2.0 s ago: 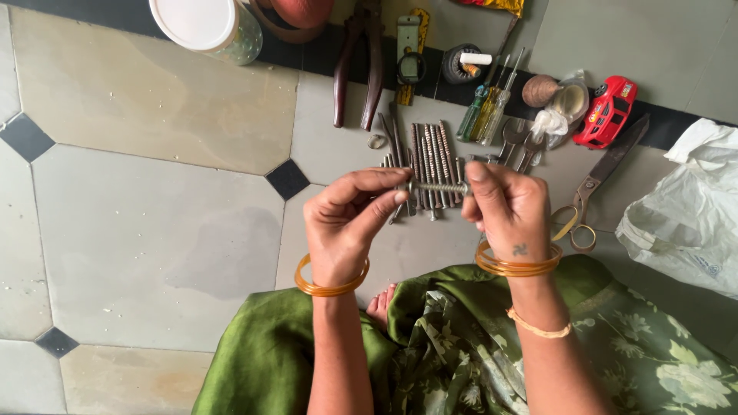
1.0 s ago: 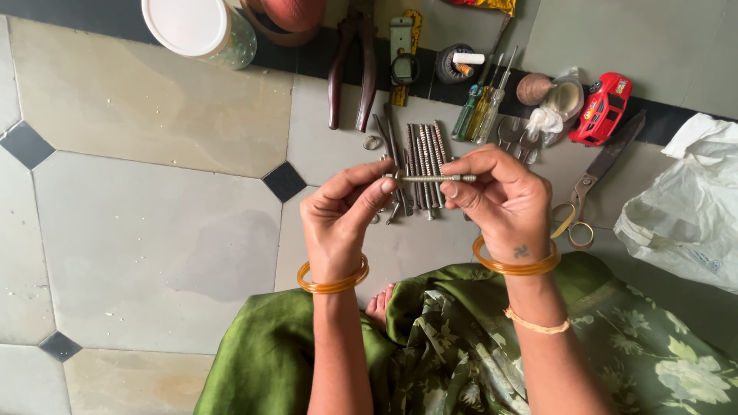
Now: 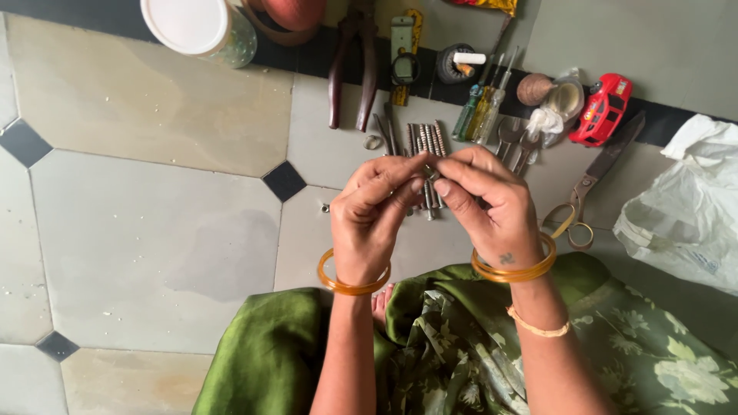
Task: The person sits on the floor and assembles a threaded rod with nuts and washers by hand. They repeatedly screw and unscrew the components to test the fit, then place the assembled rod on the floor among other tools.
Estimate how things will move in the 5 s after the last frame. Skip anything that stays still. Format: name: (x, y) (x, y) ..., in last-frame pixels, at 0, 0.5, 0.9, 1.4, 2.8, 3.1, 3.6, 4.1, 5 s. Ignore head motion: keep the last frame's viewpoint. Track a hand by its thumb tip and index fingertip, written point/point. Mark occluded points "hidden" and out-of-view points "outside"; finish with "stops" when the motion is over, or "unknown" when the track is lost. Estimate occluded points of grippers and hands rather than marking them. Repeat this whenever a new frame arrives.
long threaded steel bolt: (429, 172) (431, 185) (428, 187) (441, 190) (417, 186) (424, 185) (415, 184) (409, 183) (433, 189)
flat steel washer: hidden hidden hidden (475, 193) hidden (452, 187) hidden hidden (463, 190)
left hand: (420, 188)/(420, 158) (420, 188)/(420, 176) (420, 184)/(416, 178) (408, 177)/(399, 188) (391, 175)/(391, 188) (385, 172)/(386, 186) (388, 173)/(388, 185) (386, 173)/(384, 189) (392, 181)/(390, 190)
right hand: (438, 186)/(438, 163) (436, 181)/(432, 174) (436, 184)/(427, 178) (429, 193)/(430, 180) (427, 188)/(413, 171) (432, 192)/(430, 175) (428, 197)/(419, 168) (422, 191)/(415, 180) (432, 198)/(432, 176)

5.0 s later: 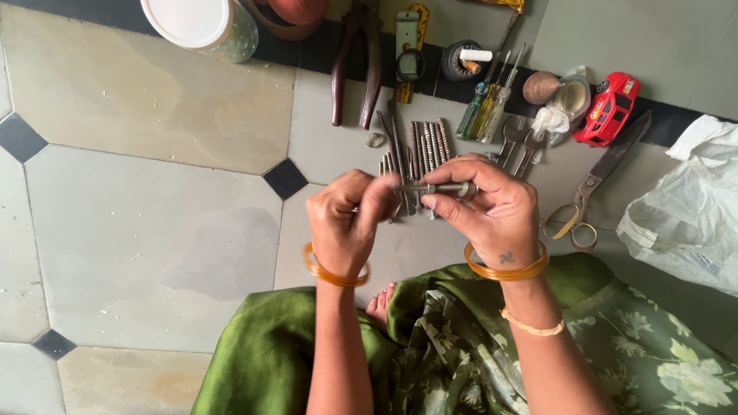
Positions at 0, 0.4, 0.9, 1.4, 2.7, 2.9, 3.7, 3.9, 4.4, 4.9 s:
long threaded steel bolt: (436, 188) (425, 186) (428, 180) (415, 185) (380, 170) (374, 170) (371, 171) (385, 177) (388, 175) (372, 141)
steel hex nut: (431, 189) (433, 187) (436, 182) (423, 187) (391, 172) (388, 173) (390, 171) (384, 171) (368, 171) (353, 171)
flat steel washer: (466, 189) (459, 189) (454, 190) (449, 191) (411, 175) hidden hidden hidden hidden (351, 175)
flat steel washer: hidden hidden (375, 215) (375, 215) (375, 215) (375, 215) (375, 215) (375, 215) (375, 215) (420, 177)
left hand: (393, 179)/(391, 188) (385, 178)/(389, 187) (373, 180)/(364, 176) (392, 197)/(375, 165) (369, 168)/(360, 162) (367, 169)/(358, 163) (362, 170)/(353, 166) (384, 177)/(375, 166) (375, 188)/(373, 170) (354, 186)/(348, 157)
right hand: (434, 197)/(435, 175) (432, 200)/(433, 178) (434, 196)/(438, 171) (426, 200)/(429, 175) (420, 212)/(400, 207) (431, 206)/(409, 191) (434, 208)/(415, 190) (422, 196)/(418, 181) (405, 195)/(405, 175) (377, 219)/(381, 223)

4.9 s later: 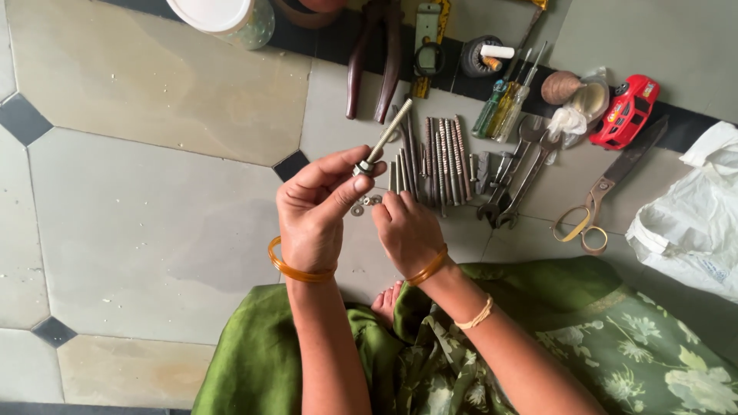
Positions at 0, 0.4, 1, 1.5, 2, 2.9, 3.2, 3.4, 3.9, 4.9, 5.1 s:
long threaded steel bolt: (385, 136) (435, 169) (438, 169) (435, 159) (391, 134) (429, 181) (431, 183) (428, 183) (432, 185) stops
steel hex nut: (364, 167) (406, 192) (412, 192) (414, 191) (371, 165) (394, 195) (397, 197) (394, 192) (399, 181) (403, 184) (399, 189)
flat steel washer: (362, 171) (403, 194) (408, 194) hidden hidden hidden hidden hidden hidden hidden hidden
flat steel washer: (433, 175) (475, 143) (471, 145) (425, 175) (373, 162) (401, 193) (403, 195) (400, 191) (409, 184) stops
steel hex nut: (366, 201) (366, 201) (366, 201) (366, 201) (366, 201) (470, 168) (471, 168) (469, 173) (474, 186) stops
left hand: (365, 182)/(360, 152) (401, 203)/(404, 179) (410, 204)/(412, 180) (412, 201)/(413, 176) (374, 176)/(371, 149) (394, 204)/(402, 179) (395, 208)/(403, 180) (392, 204)/(397, 174) (388, 188)/(386, 171) (391, 192)/(385, 181) (386, 194)/(382, 181)
right hand: (382, 215)/(387, 219) (484, 153)/(487, 136) (481, 152)/(484, 139) (435, 177)/(433, 166) (396, 198)/(380, 183) (480, 174)/(482, 151) (480, 177)/(482, 156) (473, 181)/(477, 160) (478, 171)/(479, 185) (472, 176)/(479, 174) (470, 187)/(476, 177)

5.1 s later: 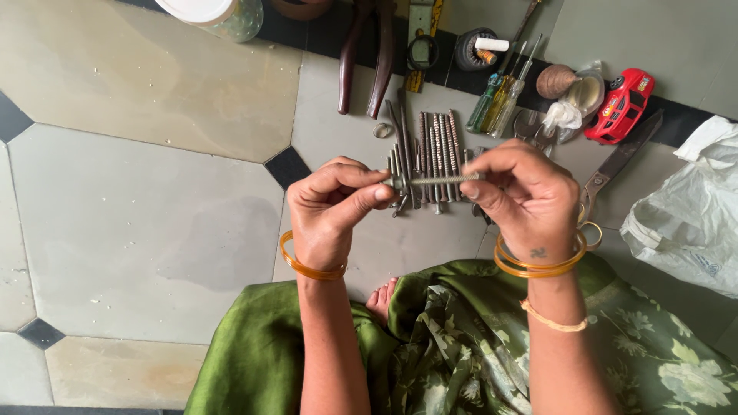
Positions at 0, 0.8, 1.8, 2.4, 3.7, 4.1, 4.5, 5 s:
long threaded steel bolt: (432, 181) (432, 176) (442, 182) (449, 186) (433, 171) stops
steel hex nut: (398, 183) (396, 181) (407, 184) (413, 186) (400, 175) stops
steel hex nut: (475, 178) (476, 171) (484, 178) (492, 185) (470, 167) stops
right hand: (469, 182)/(476, 171) (488, 183)/(486, 155) (492, 168)/(487, 178) (500, 156)/(488, 186) (497, 166)/(478, 168) (484, 167)/(480, 161) (492, 164)/(482, 162) (496, 174)/(490, 165)

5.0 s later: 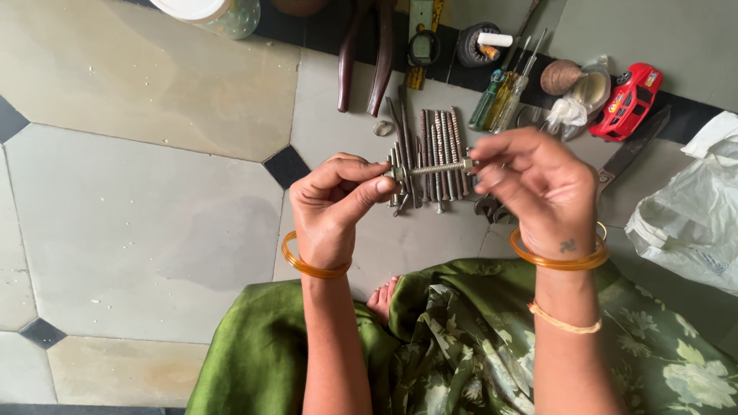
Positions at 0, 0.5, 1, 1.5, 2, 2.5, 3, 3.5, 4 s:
long threaded steel bolt: (432, 168) (439, 176) (445, 178) (436, 167) (437, 175) (445, 179) (449, 183) (437, 169) (436, 169)
steel hex nut: (399, 173) (404, 178) (412, 178) (403, 172) (405, 176) (414, 180) (417, 184) (405, 172) (404, 173)
flat steel washer: (406, 172) (410, 178) (417, 178) (409, 171) (411, 176) (421, 180) (423, 184) (410, 171) (410, 172)
steel hex nut: (467, 164) (471, 174) (476, 177) (466, 164) (463, 174) (473, 178) (472, 182) (459, 168) (456, 168)
left hand: (388, 183)/(382, 168) (392, 185)/(386, 170) (396, 186)/(391, 172) (391, 183)/(385, 169) (394, 184)/(388, 170) (399, 190)/(393, 176) (402, 192)/(396, 175) (393, 183)/(389, 168) (390, 183)/(386, 168)
right hand: (496, 172)/(491, 162) (477, 167)/(475, 172) (486, 162)/(471, 171) (491, 172)/(473, 161) (476, 174)/(469, 167) (475, 166)/(467, 167) (481, 161)/(465, 170) (483, 171)/(464, 169) (470, 178)/(468, 162)

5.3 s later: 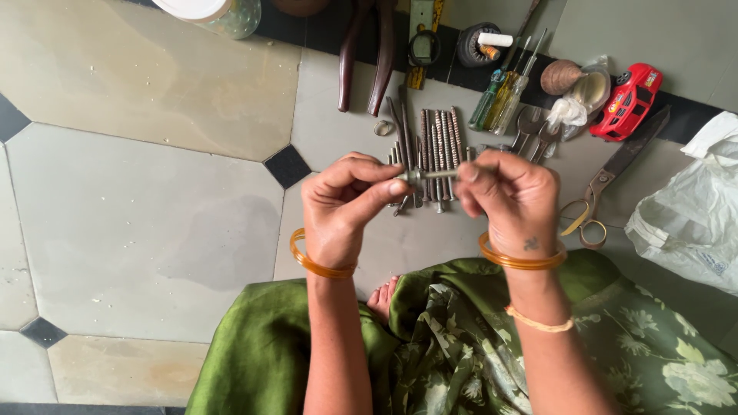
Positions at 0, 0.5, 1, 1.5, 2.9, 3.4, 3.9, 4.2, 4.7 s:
long threaded steel bolt: (444, 174) (452, 172) (428, 145) (428, 139) (422, 136) (408, 131) (405, 138) (413, 145) (451, 151)
steel hex nut: (413, 176) (422, 175) (393, 154) (395, 156) (390, 151) (377, 148) (374, 152) (380, 157) (417, 164)
flat steel washer: (419, 176) (428, 174) (398, 152) (400, 153) (395, 149) (382, 145) (379, 151) (384, 155) (421, 163)
steel hex nut: (464, 173) (473, 171) (435, 144) (427, 139) (402, 146) (386, 143) (383, 149) (389, 153) (426, 162)
flat steel washer: hidden hidden (379, 196) (379, 196) (379, 196) (379, 196) (419, 174) (445, 160) (492, 135)
left hand: (398, 184)/(394, 169) (409, 183)/(406, 171) (381, 163)/(377, 152) (385, 165)/(378, 154) (381, 163)/(377, 152) (367, 158)/(363, 149) (363, 160)/(358, 151) (369, 167)/(365, 157) (406, 174)/(401, 164)
right hand: (460, 160)/(454, 157) (513, 157)/(469, 152) (569, 155)/(483, 114) (549, 143)/(460, 123) (542, 140)/(453, 126) (519, 149)/(431, 140) (380, 204)/(378, 193) (417, 165)/(415, 165) (499, 142)/(499, 127)

